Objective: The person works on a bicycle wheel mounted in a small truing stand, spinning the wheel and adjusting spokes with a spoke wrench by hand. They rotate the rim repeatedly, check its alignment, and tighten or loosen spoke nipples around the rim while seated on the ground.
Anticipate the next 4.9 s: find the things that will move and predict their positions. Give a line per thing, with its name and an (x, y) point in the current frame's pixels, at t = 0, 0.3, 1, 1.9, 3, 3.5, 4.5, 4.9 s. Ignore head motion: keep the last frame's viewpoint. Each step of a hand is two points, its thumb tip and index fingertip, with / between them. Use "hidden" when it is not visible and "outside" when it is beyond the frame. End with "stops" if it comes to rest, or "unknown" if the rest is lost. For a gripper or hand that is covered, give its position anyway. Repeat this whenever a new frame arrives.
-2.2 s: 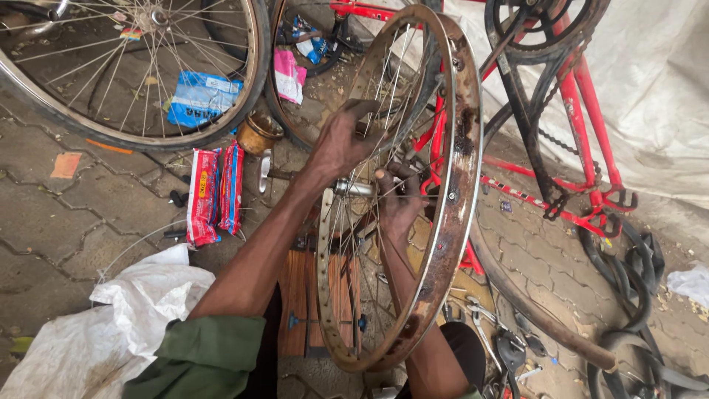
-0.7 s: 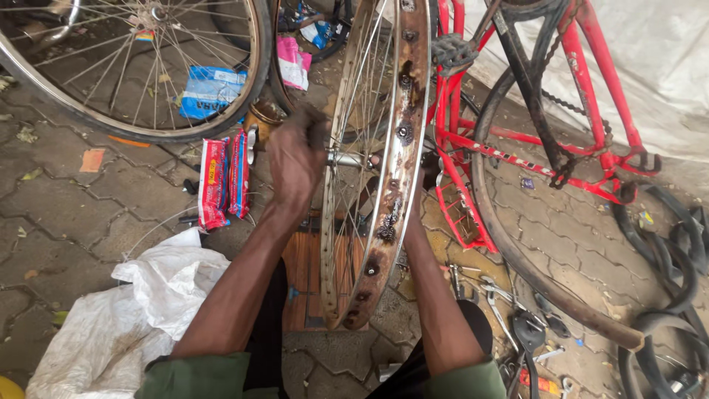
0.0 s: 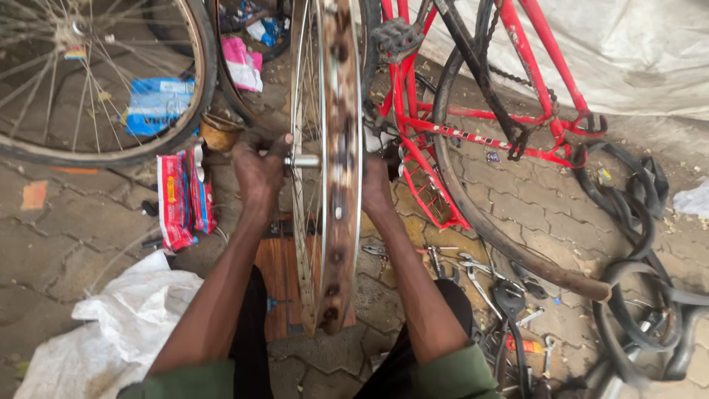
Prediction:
rusty bicycle wheel without tyre: (329, 161) (332, 160) (331, 159) (313, 161) hidden (335, 278) (301, 255) (317, 233)
left hand: (285, 132)/(278, 135) (284, 131)/(263, 134) (361, 197)/(338, 133) (349, 164)/(314, 103) unknown
right hand: (332, 163)/(332, 152) (345, 160)/(348, 145) (364, 185)/(357, 165) (544, 272)/(545, 263) (441, 370)/(437, 356) (453, 347)/(452, 335) (272, 364)/(265, 357) (177, 381)/(171, 374)

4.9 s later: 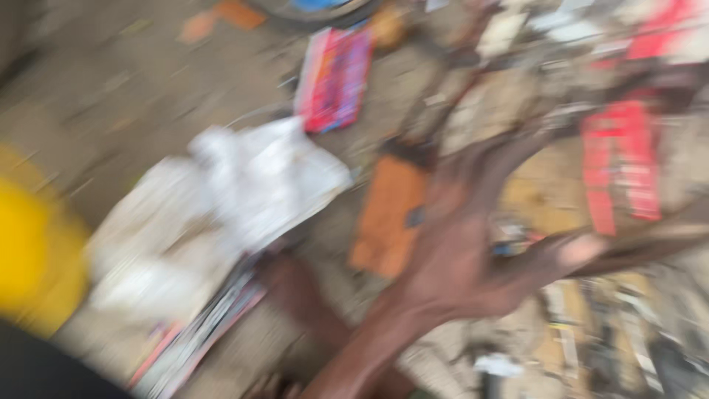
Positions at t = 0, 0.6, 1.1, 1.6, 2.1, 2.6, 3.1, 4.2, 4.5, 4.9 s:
rusty bicycle wheel without tyre: (587, 122) (630, 74) (653, 64) (625, 170) (702, 47) (681, 74) (490, 39) (401, 30) (385, 38) (381, 36)
silver wheel spoke: hidden hidden hidden hidden (691, 325) (665, 230) outside (688, 79) (678, 85) (666, 107)
left hand: (596, 245)/(548, 159) (492, 163)/(489, 137) (620, 132)/(603, 31) (678, 75)/(631, 97) outside (551, 172)/(534, 147) (448, 151)/(431, 166) (430, 178)/(402, 170) (427, 178)/(395, 166) (440, 179)/(410, 165)
right hand: (250, 275)/(248, 265) (449, 317)/(451, 311) (458, 325)/(446, 316) (548, 325)/(558, 319) (636, 318)/(626, 311) outside outside outside outside outside

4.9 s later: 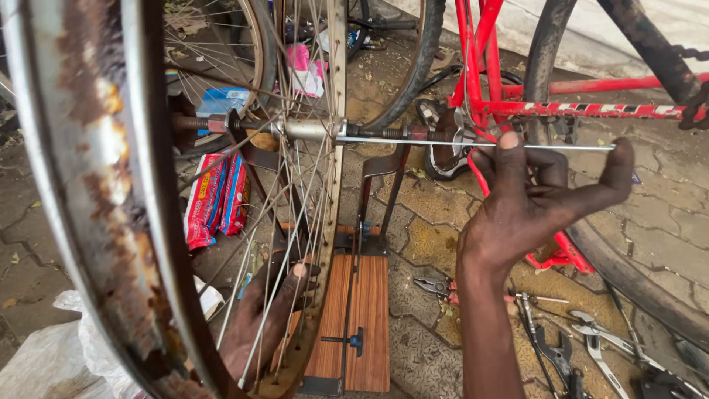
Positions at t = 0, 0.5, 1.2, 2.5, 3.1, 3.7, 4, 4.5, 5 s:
rusty bicycle wheel without tyre: (211, 155) (210, 153) (211, 148) (286, 148) (304, 134) (303, 130) (298, 127) (296, 139) (329, 152)
silver wheel spoke: (476, 144) (461, 161) (447, 140) (432, 82) (419, 97) (395, 98) (379, 103) (239, 151) (235, 151)
left hand: (308, 267)/(300, 252) (343, 232)/(357, 223) (306, 277)/(304, 254) (291, 199)/(309, 187) (284, 130)/(302, 131) (305, 130)/(313, 133) (297, 134)/(306, 135) (276, 137)/(288, 132) (260, 134)/(273, 128)
right hand: (512, 132)/(627, 137) (500, 159)/(594, 177) (493, 138)/(556, 138) (514, 39)/(509, 38) (490, 63)/(486, 63) (465, 54)/(456, 58) (451, 76)/(440, 72) (370, 107)/(365, 94) (370, 109)/(365, 98)

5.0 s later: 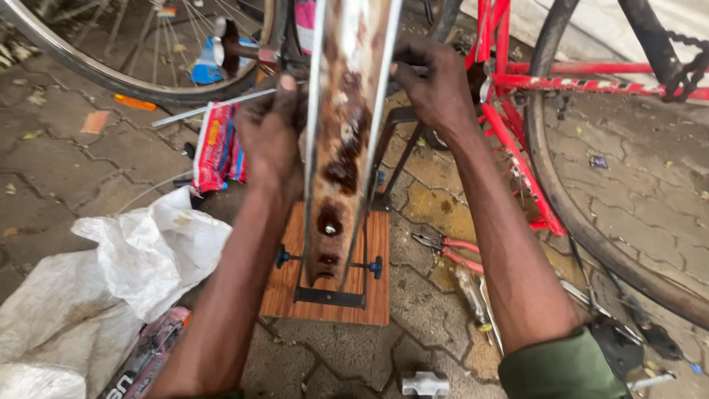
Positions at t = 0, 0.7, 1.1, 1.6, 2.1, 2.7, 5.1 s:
rusty bicycle wheel without tyre: (349, 105) (352, 81) (354, 66) (338, 39) (370, 53) (374, 57) hidden
left hand: (291, 79)/(300, 76) (324, 161)/(356, 159) (375, 116)/(363, 73) (387, 13)/outside outside outside unknown
right hand: (390, 69)/(386, 58) (386, 74)/(388, 61) (394, 55)/(401, 42) (357, 33)/outside outside (397, 62)/(379, 62) outside

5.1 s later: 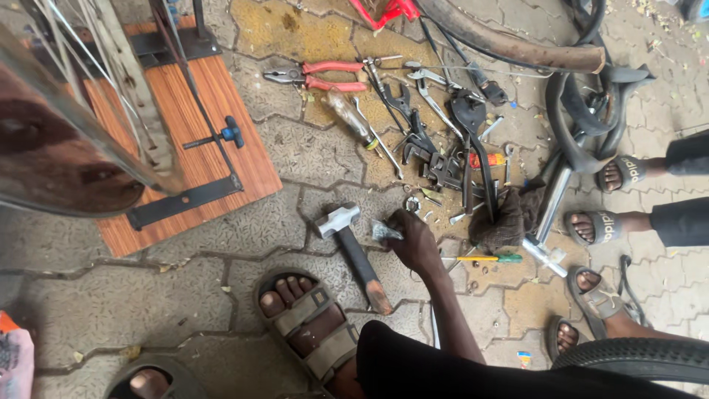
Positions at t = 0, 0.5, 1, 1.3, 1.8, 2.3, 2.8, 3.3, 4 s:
small clear plastic packet: (384, 232) (369, 210) hidden hidden hidden hidden hidden hidden hidden
right hand: (383, 239)/(391, 223) (403, 207)/(399, 198) (359, 174)/(364, 174) (379, 108)/(377, 108) outside unknown

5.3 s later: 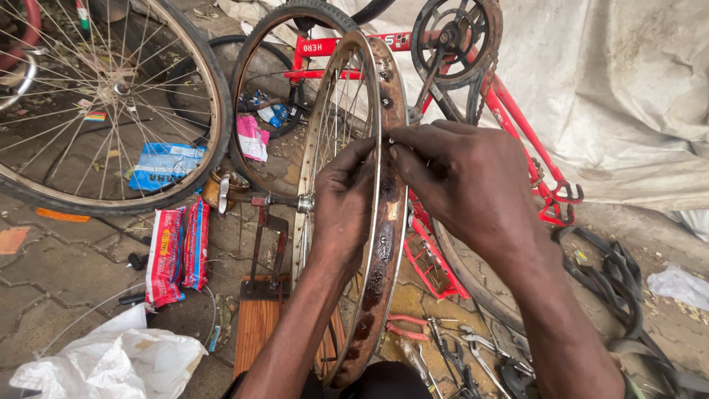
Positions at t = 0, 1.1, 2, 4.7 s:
left hand: (381, 160)/(388, 142) (351, 146)/(376, 134) (376, 156)/(374, 127) unknown
right hand: (394, 152)/(391, 128) (388, 152)/(391, 134) (391, 138)/(409, 136) outside

